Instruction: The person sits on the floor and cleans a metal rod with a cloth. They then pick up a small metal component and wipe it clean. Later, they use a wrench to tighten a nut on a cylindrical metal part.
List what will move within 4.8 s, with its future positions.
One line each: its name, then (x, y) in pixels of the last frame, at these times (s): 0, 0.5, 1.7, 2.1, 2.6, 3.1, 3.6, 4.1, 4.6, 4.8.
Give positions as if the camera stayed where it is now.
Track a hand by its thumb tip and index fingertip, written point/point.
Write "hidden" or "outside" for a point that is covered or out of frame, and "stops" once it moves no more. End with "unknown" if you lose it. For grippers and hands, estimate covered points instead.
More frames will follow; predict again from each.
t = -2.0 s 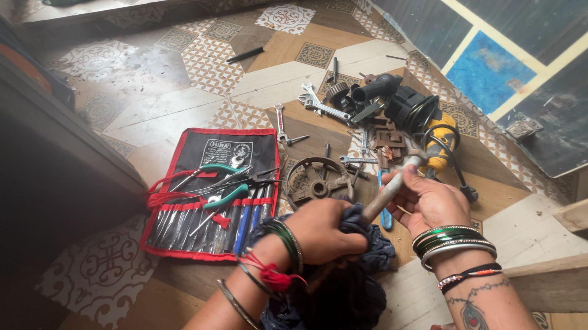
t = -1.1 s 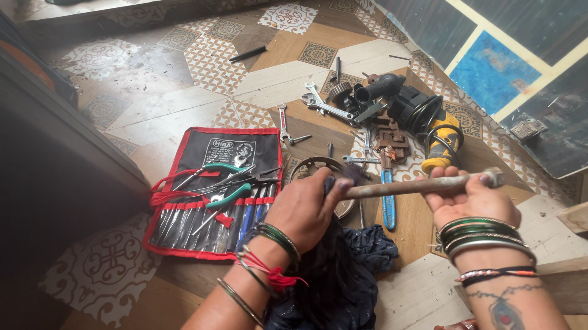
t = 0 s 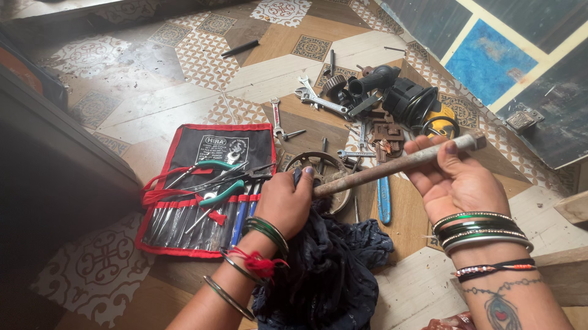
long rusty metal bolt: (393, 167) (395, 168) (392, 168) (392, 179) (395, 191) (401, 186) (422, 194) (406, 196) (428, 186) (420, 184)
dark navy cloth: (320, 268) (318, 272) (318, 285) (310, 270) (322, 289) (326, 288) (326, 290) (328, 288) (325, 276) (324, 270)
left hand: (309, 169)/(301, 188) (316, 174)/(305, 186) (330, 189)/(328, 219) (294, 160)/(272, 160) (361, 231)/(337, 225) (354, 224)/(335, 213) (381, 245)/(353, 258) (357, 226)/(332, 215) (357, 197)/(352, 220) (330, 171)/(321, 190)
right hand: (450, 140)/(434, 138) (441, 142)/(431, 147) (390, 163)/(388, 158) (386, 175)/(388, 170) (390, 178)/(387, 176) (407, 165)/(404, 166) (457, 136)/(450, 175) (447, 159)/(430, 174) (466, 141)/(467, 177) (449, 147)/(446, 172)

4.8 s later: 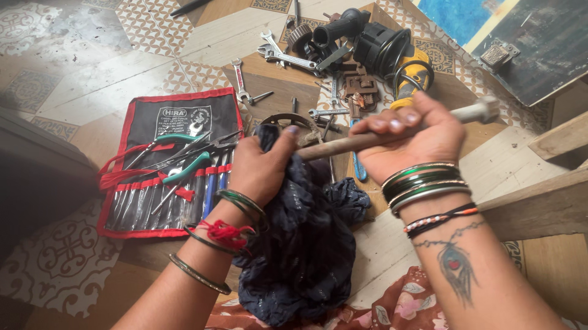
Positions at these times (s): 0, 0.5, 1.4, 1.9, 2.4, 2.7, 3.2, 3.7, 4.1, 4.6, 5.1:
long rusty metal bolt: (390, 134) (379, 138) (398, 126) (377, 140) (368, 120) (382, 134) (316, 179) (329, 170) (298, 178) (299, 198) (303, 200)
dark navy cloth: (299, 234) (296, 239) (300, 242) (302, 243) (294, 233) (287, 230) (287, 246) (287, 246) (278, 237) (254, 223) (253, 227)
left hand: (296, 130)/(290, 152) (309, 146)/(300, 170) (334, 158)/(334, 187) (331, 154)/(311, 177) (284, 116)/(274, 116) (249, 103)/(241, 113) (284, 132)/(284, 121) (300, 148)/(306, 141) (230, 94)/(255, 115) (219, 86)/(255, 106) (229, 90)/(242, 118)
right hand: (419, 90)/(416, 117) (419, 93)/(407, 113) (419, 85)/(411, 112) (389, 96)/(384, 118) (379, 99)/(364, 101) (388, 101)/(384, 105) (319, 107)/(288, 141) (316, 122)/(312, 122) (270, 164)/(272, 150) (258, 162)/(255, 154) (274, 164)/(265, 159)

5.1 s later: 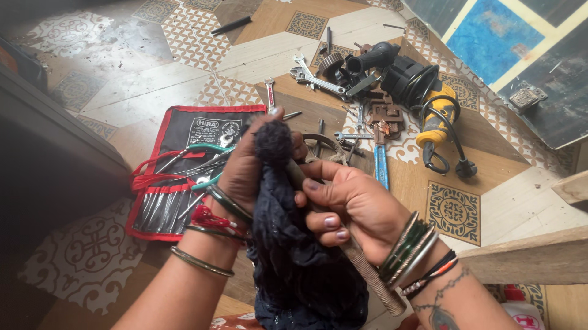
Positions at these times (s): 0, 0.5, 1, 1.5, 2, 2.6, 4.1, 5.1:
long rusty metal bolt: (335, 223) (320, 194) (361, 183) (354, 197) (352, 171) (212, 141) (172, 168) (172, 168)
dark navy cloth: (296, 246) (298, 252) (311, 247) (315, 247) (315, 276) (304, 238) (321, 233) (312, 238)
small dark metal pin: (352, 150) (352, 150) (352, 150) (352, 150) hidden hidden (354, 146) (359, 165)
left hand: (275, 111)/(284, 139) (284, 131)/(296, 141) (255, 112)/(276, 141) (295, 124)/(299, 161) (348, 174)/(351, 187) (221, 143)/(229, 145) (340, 210)/(332, 182) (309, 131)/(307, 127)
right hand: (311, 185)/(303, 179) (306, 191)/(310, 171) (338, 181)/(347, 168) (351, 188)/(347, 192) (348, 148)/(351, 135) (199, 123)/(178, 145) (360, 155)/(361, 136) (355, 151)/(357, 138)

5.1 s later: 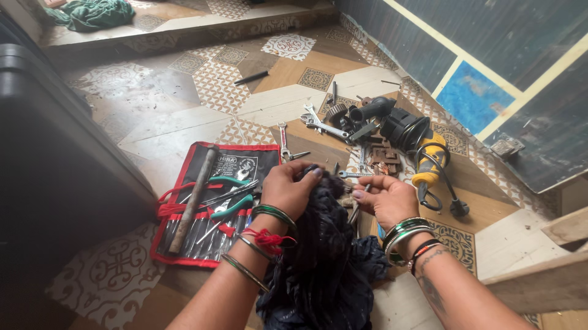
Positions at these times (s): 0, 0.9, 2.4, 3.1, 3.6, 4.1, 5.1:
dark navy cloth: (322, 261) outside (334, 282) (337, 284) (342, 284) (347, 279) (338, 270)
small dark metal pin: (360, 203) (373, 249) (352, 208) (351, 219) (359, 212) (359, 211) (342, 191)
left hand: (318, 173)/(316, 170) (336, 218)/(333, 212) (343, 206)/(343, 201) (343, 206)/(341, 201) (360, 224)/(349, 213) (361, 219)/(347, 213) (336, 190)/(336, 179)
right hand: (356, 191)/(358, 180) (382, 230)/(385, 218) (366, 204)/(367, 197) (363, 205)/(361, 200) (370, 197)/(375, 195) (362, 202)/(367, 197) (348, 202)/(338, 211)

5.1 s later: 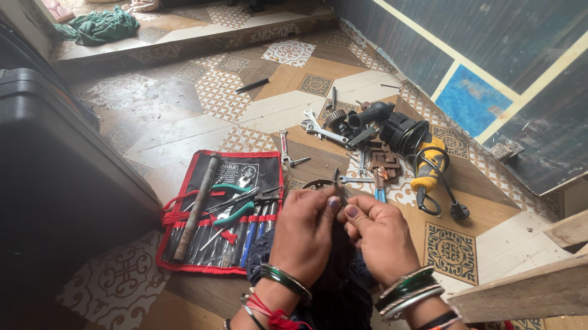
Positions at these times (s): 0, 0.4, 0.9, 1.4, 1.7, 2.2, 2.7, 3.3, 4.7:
dark navy cloth: (333, 280) (328, 276) (329, 280) (330, 283) (328, 281) (328, 280) (326, 277) (332, 282) (328, 297)
small dark metal pin: (340, 197) (332, 203) (338, 202) (333, 209) (327, 219) (333, 214) (322, 216) (337, 214) (336, 221)
left hand: (333, 197)/(334, 186) (319, 197)/(329, 203) (321, 198)/(324, 194) (329, 208)/(329, 198) (306, 196)/(311, 194) (312, 199)/(316, 195) (299, 186)/(317, 201) (331, 213)/(328, 208) (333, 209)/(323, 214)
right hand: (347, 208)/(337, 217) (344, 213)/(332, 212) (350, 202)/(346, 189) (331, 221)/(323, 209) (340, 235)/(323, 233) (340, 231)/(334, 213) (333, 228)/(330, 218) (340, 231)/(347, 225) (340, 225)/(339, 226)

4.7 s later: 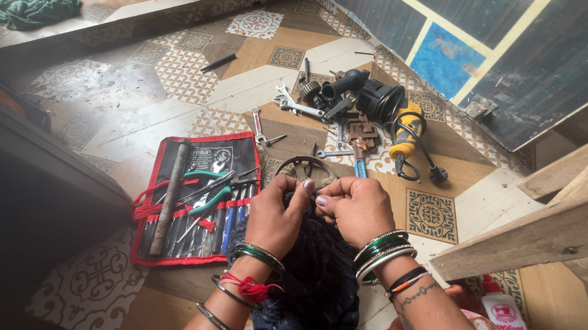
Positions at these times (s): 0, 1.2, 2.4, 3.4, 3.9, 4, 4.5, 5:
small dark metal pin: (315, 195) (298, 193) (297, 189) (298, 191) (297, 194) (292, 194) (323, 182) (323, 178)
left hand: (309, 183)/(301, 189) (278, 167)/(288, 208) (280, 168)/(292, 208) (282, 167)/(288, 207) (278, 162)/(290, 199) (274, 163)/(287, 200) (278, 167)/(300, 185) (304, 178)/(319, 202)
right hand: (319, 198)/(319, 200) (304, 205)/(298, 194) (309, 200)/(307, 192) (308, 207)/(306, 188) (306, 205)/(300, 186) (308, 206)/(298, 187) (323, 184)/(327, 170) (315, 186)/(322, 171)

